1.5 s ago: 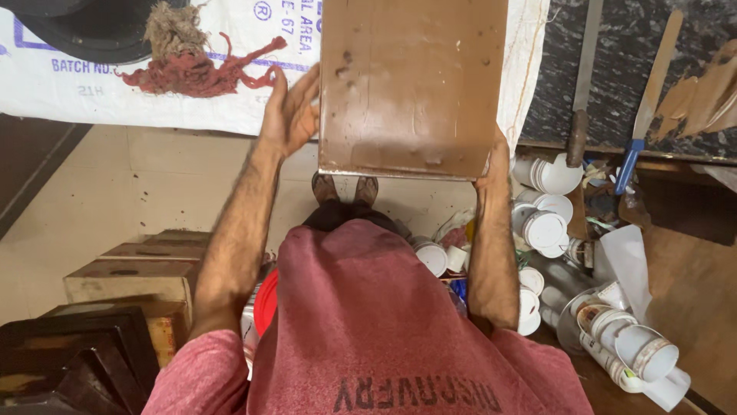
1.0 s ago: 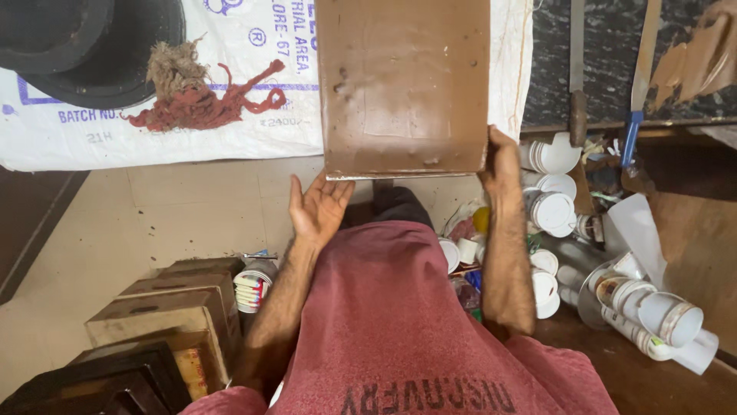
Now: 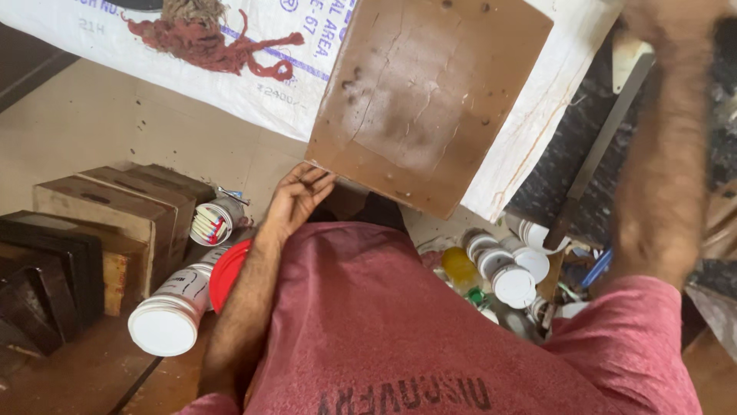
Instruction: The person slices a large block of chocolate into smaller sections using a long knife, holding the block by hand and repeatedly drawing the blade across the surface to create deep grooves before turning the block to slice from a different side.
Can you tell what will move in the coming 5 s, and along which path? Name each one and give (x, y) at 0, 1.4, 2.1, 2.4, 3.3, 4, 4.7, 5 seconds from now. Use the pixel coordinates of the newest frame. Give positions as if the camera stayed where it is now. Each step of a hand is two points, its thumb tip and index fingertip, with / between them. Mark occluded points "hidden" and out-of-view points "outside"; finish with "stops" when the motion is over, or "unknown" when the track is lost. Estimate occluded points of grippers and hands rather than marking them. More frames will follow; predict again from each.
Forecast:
large brown chocolate block: (428, 95) (367, 207) (367, 207) (337, 194) (335, 195) (328, 200) (341, 191) (340, 196)
long knife with red handle: hidden (198, 213) (479, 304) (354, 182) (336, 167) (337, 168) (353, 174) (352, 176)
red and beige stringy rag: (193, 35) (1, 100) (104, 97) (104, 97) (104, 97) hidden hidden hidden
left hand: (306, 191)/(313, 165) outside (308, 185)/(311, 161) (329, 176)/(332, 161) (334, 168)/(340, 163) (330, 169)/(343, 161) (346, 171)/(348, 157) (344, 170)/(348, 154)
right hand: (634, 10)/(653, 3) (294, 283)/(297, 274) (403, 316)/(421, 300) (327, 223)/(336, 219) (320, 190)/(328, 193) (321, 188)/(330, 189) (336, 197)/(343, 200) (337, 197)/(344, 200)

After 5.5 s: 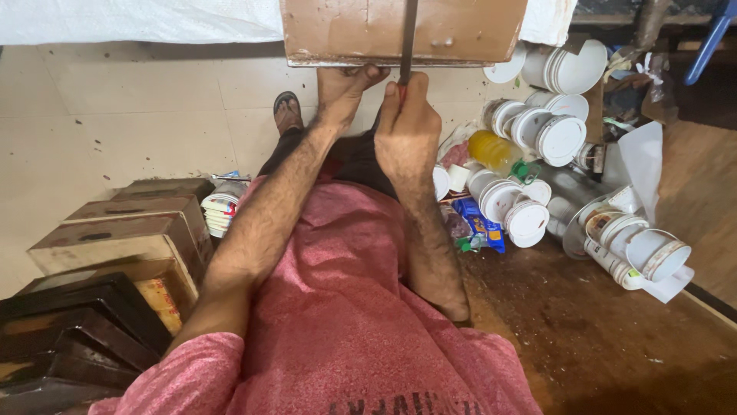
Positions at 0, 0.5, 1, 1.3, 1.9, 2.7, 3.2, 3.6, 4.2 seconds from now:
large brown chocolate block: (401, 29) (403, 21) (386, 21) (367, 16) (358, 6) (359, 49) (353, 54) (357, 42) (361, 16)
long knife with red handle: (409, 40) (442, 35) (423, 31) (462, 28) (502, 12) (321, 58) (319, 60) (320, 48) (326, 20)
left hand: (378, 68)/(374, 51) (388, 69)/(383, 52) (397, 68)/(393, 51) (399, 69)/(394, 51) (357, 68)/(359, 49) (312, 68)/(317, 61) (310, 67)/(316, 55) (310, 64)/(317, 53) (311, 61)/(317, 54)
right hand: (392, 86)/(402, 87) (418, 87)/(428, 86) (411, 80)/(422, 81) (437, 84)/(446, 85) (470, 70)/(472, 74) (309, 99)/(322, 104) (305, 87)/(319, 91) (308, 86)/(324, 88) (311, 71)/(325, 82)

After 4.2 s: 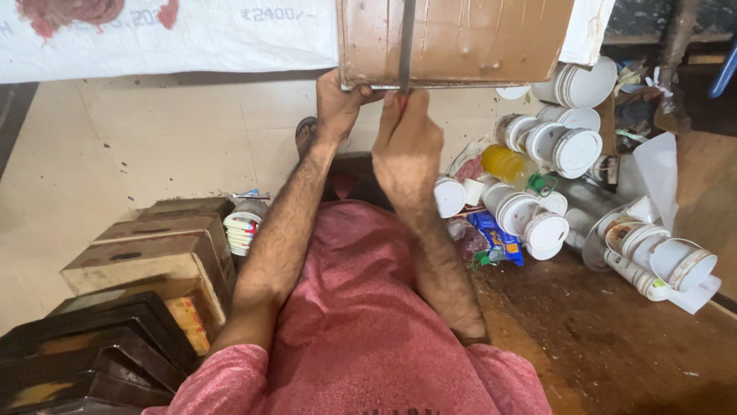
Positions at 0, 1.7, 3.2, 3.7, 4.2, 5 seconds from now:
large brown chocolate block: (454, 39) (463, 46) hidden hidden hidden (418, 7)
long knife with red handle: (407, 44) hidden (402, 125) (388, 170) (449, 188) outside
right hand: (389, 90)/(400, 100) (387, 40)/(397, 34) (396, 165)/(406, 161) (394, 232)/(404, 233) (449, 335)/(459, 334) (366, 19)/(379, 34)

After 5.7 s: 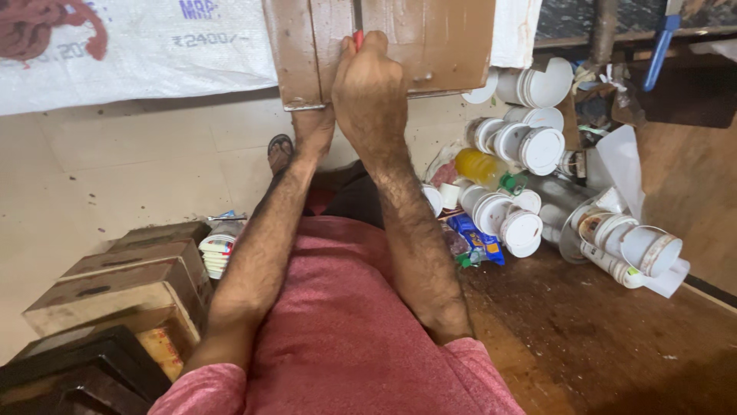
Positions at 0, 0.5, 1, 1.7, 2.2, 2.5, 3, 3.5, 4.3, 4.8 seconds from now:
large brown chocolate block: (386, 37) (376, 35) (376, 37) (380, 40) (381, 38) (379, 38) (383, 35) (395, 32) (400, 41) (399, 48)
long knife with red handle: (358, 17) (405, 5) (415, 6) (462, 9) (494, 3) (494, 3) outside outside outside hidden
left hand: (341, 96)/(331, 76) (342, 97)/(331, 75) (344, 96)/(333, 69) (347, 98)/(333, 72) (351, 99)/(332, 71) (351, 99)/(331, 70) (346, 96)/(338, 80) (351, 104)/(352, 95) (358, 100)/(351, 83) (360, 91)/(354, 74)
right hand: (343, 39)/(359, 50) (392, 21)/(402, 33) (403, 23)/(412, 33) (448, 27)/(452, 36) (480, 23)/(477, 36) (484, 21)/(482, 34) (479, 6)/(479, 18) outside/(374, 7) outside/(375, 1) (368, 32)/(377, 24)

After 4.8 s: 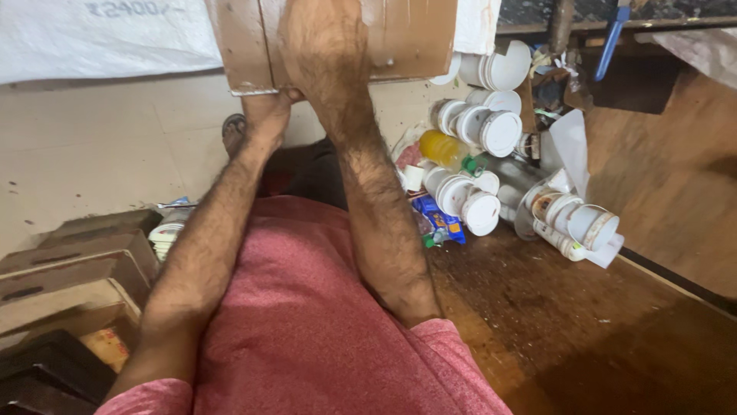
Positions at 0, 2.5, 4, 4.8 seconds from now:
large brown chocolate block: (340, 37) hidden (305, 12) (302, 16)
long knife with red handle: hidden (380, 191) outside outside
left hand: (299, 82)/(291, 62) (290, 50)/(280, 34) (310, 78)/(293, 55) (307, 76)/(295, 60)
right hand: (297, 22)/(306, 15) (406, 321)/(410, 327) outside outside

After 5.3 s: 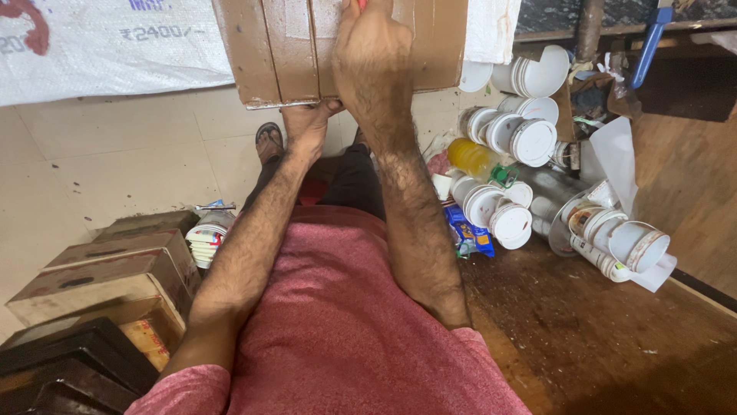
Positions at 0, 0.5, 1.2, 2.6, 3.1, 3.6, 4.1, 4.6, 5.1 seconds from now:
large brown chocolate block: (339, 44) (338, 42) (335, 55) hidden hidden hidden (311, 36) (315, 40) (310, 42)
long knife with red handle: (362, 5) (359, 4) hidden (367, 129) (358, 115) (375, 200) (413, 69) (375, 15) (371, 9)
right hand: (342, 7)/(355, 15) (345, 6)/(355, 16) (359, 49)/(370, 37) (359, 149)/(372, 151) (351, 148)/(363, 146) (404, 340)/(411, 339) (391, 146)/(402, 148) (356, 41)/(367, 57) (356, 27)/(366, 44)

